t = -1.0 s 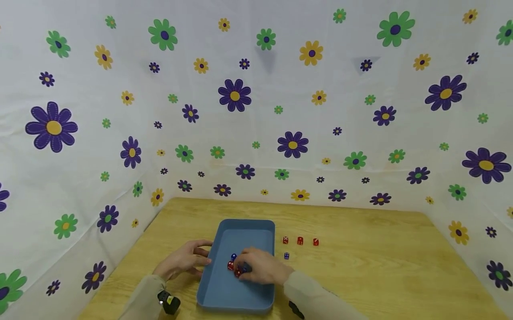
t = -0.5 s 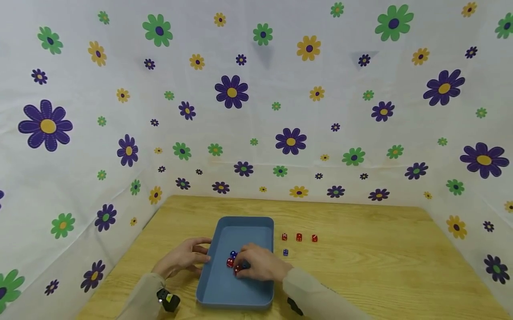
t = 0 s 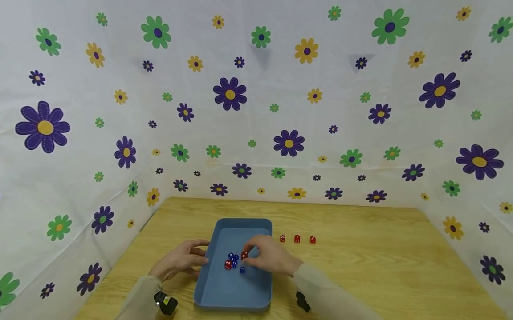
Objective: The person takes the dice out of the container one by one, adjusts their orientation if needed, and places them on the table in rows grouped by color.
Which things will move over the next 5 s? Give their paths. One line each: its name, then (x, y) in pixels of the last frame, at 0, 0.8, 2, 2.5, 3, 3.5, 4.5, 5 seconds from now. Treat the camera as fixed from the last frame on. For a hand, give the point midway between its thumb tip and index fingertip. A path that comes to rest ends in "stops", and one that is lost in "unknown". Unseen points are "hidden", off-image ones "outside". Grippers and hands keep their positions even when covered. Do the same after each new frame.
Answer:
red die: (244, 255) (301, 234) (331, 239) (330, 239) hidden hidden (330, 241) (330, 241)
right hand: (236, 252) (289, 232) (317, 237) (315, 235) (309, 231) (291, 232) (249, 239) (241, 241)

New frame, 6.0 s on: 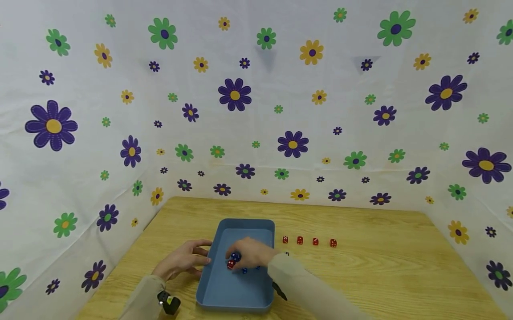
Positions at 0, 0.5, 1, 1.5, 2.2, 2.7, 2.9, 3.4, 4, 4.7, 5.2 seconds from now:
red die: (231, 264) (229, 265) (230, 261) (243, 248) (265, 238) (285, 238) (295, 236) (319, 233) (343, 236) (351, 244) (351, 244)
right hand: (223, 258) (224, 261) (224, 257) (236, 243) (256, 236) (276, 235) (285, 234) (307, 230) (328, 234) (337, 240) (338, 241)

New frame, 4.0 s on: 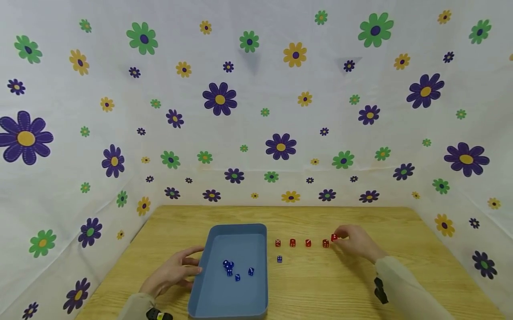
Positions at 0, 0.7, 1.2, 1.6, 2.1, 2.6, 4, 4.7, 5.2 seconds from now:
red die: (334, 236) (343, 244) stops
right hand: (320, 234) (329, 240) (330, 241) (330, 241) (328, 232) (306, 233) (244, 252) (240, 264) (242, 266)

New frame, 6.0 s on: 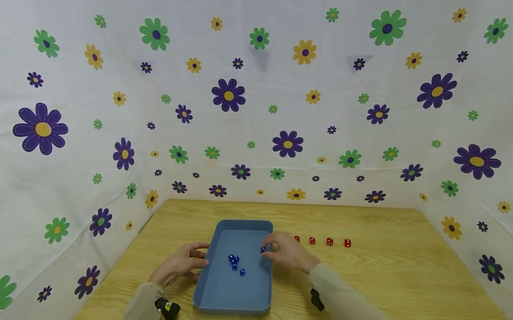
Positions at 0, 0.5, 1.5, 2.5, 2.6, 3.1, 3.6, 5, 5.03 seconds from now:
blue die: (263, 250) (285, 241) (296, 255) stops
blue die: (242, 272) (242, 272) (242, 272) (242, 272) (242, 272) (242, 272) (242, 272) (255, 258) (256, 257)
right hand: (253, 247) (274, 238) (284, 252) (281, 242) (278, 241) (260, 242) (238, 257) (246, 254) (248, 253)

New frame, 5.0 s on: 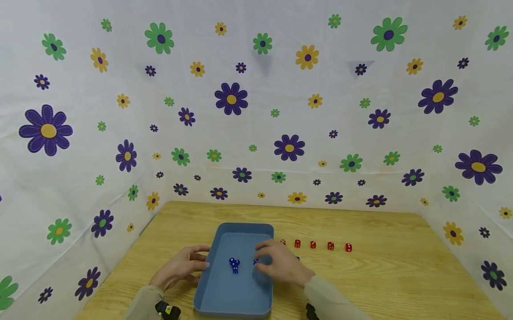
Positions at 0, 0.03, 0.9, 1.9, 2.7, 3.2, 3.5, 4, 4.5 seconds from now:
blue die: (256, 261) (257, 260) (306, 257) (311, 260) (311, 261) hidden hidden hidden (311, 262)
right hand: (247, 257) (249, 256) (294, 252) (299, 257) (299, 256) (289, 250) (279, 249) (259, 249) (242, 257)

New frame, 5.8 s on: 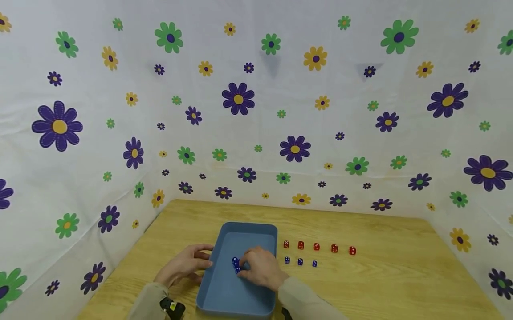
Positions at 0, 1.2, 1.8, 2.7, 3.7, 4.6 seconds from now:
blue die: (238, 270) (268, 257) (313, 252) (331, 264) hidden (330, 266)
right hand: (232, 265) (260, 252) (302, 249) (318, 261) (298, 255) (252, 254)

